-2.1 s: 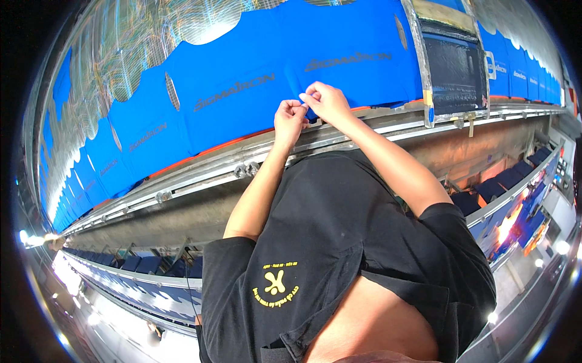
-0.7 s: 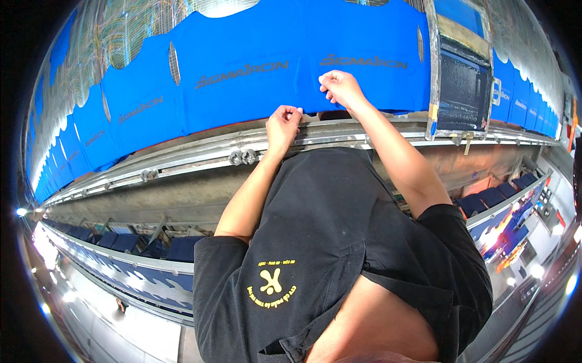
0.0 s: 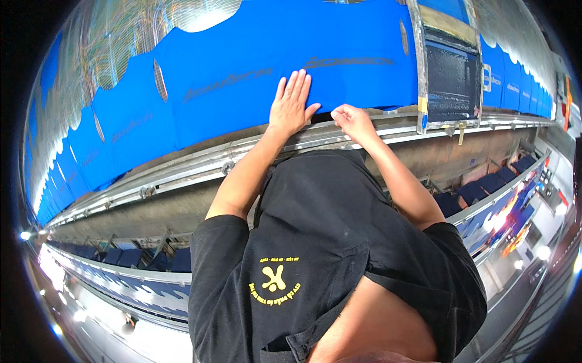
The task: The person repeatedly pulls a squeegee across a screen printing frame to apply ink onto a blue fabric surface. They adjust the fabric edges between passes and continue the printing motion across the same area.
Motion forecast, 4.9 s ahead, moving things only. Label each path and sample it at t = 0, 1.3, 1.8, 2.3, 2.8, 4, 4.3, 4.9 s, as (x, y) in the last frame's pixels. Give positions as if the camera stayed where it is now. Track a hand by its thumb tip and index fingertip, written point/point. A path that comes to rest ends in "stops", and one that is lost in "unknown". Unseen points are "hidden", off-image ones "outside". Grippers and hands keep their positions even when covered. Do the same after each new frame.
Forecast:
metal screen printing frame: (450, 53) (450, 53) (450, 53) (450, 53) (450, 53) (464, 61) (442, 49) (448, 41)
right hand: (332, 114)/(333, 116) (322, 116)/(326, 98) (301, 128)/(302, 96) (321, 140)/(319, 115) (326, 138)/(325, 118) (487, 66)/(484, 67) (482, 60)/(477, 66) (501, 63)/(496, 64)

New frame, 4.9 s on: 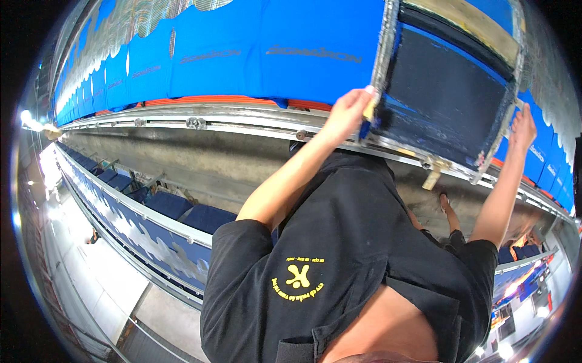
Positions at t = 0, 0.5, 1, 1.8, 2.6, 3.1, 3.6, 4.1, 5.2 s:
metal screen printing frame: (455, 54) (372, 26) (386, 32) (388, 28) (391, 32) (399, 54) (399, 59) (397, 57) (394, 52)
blue fabric panel with logo: (318, 47) (318, 47) (318, 47) (282, 43) (282, 36) (282, 48) stops
left hand: (368, 90)/(372, 95) (289, 74)/(298, 78) (275, 76)/(280, 55) (272, 80)/(277, 58) (275, 66)/(278, 52) (284, 60)/(279, 77) stops
right hand: (525, 104)/(519, 105) (463, 58)/(458, 63) (465, 61)/(460, 65) (467, 61)/(461, 68) (468, 63)/(463, 69) (473, 68)/(468, 74) (476, 72)/(470, 77) (474, 71)/(469, 78) (473, 68)/(466, 76)

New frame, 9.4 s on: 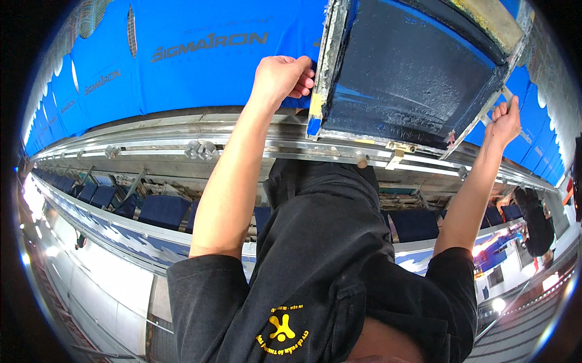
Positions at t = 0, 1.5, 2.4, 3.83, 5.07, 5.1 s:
metal screen printing frame: (430, 34) (437, 45) (437, 47) (373, 21) (376, 21) (379, 21)
wooden squeegee: (491, 20) (491, 20) (491, 20) hidden outside outside
left hand: (311, 56)/(309, 75) (292, 103)/(288, 81) (287, 64)/(279, 31) (239, 58)/(244, 63) outside outside
right hand: (516, 97)/(508, 103) (517, 112)/(510, 116) (517, 113)/(510, 115) (482, 58)/(476, 58) (453, 54)/(458, 58) (453, 54)/(459, 58)

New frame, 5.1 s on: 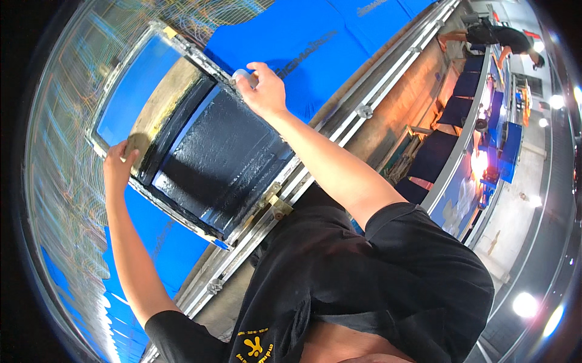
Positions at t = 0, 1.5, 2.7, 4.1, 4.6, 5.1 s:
metal screen printing frame: (195, 134) (179, 163) (179, 163) (179, 163) (179, 163) (165, 181)
wooden squeegee: (165, 113) (206, 140) (189, 119) (207, 129) (245, 173) (244, 170)
left hand: (134, 151)/(124, 141) (191, 184)/(177, 184) (170, 160)/(151, 176) (188, 175)/(171, 188) (233, 214)/(217, 217) (230, 230)/(218, 224)
right hand: (238, 79)/(249, 69) (233, 129)/(225, 121) (195, 118)/(203, 94) (216, 127)/(218, 108) (257, 148)/(256, 132) (212, 68)/(211, 60)

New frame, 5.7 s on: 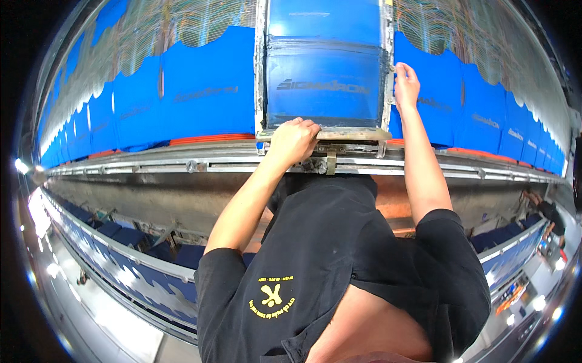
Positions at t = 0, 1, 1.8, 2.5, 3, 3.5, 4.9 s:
wooden squeegee: (327, 135) (328, 73) (327, 61) (326, 59) (324, 122) (329, 61) (328, 55)
left hand: (310, 140)/(316, 127) (312, 79)/(315, 68) (315, 66)/(311, 56) (300, 63)/(280, 56) (289, 131)/(283, 115) (301, 69)/(280, 61) (302, 64)/(278, 58)
right hand: (398, 65)/(397, 65) (396, 64)/(390, 64) (407, 66)/(392, 64) (356, 66)/(369, 58) (365, 130)/(365, 119) (361, 73)/(375, 67) (357, 66)/(374, 61)

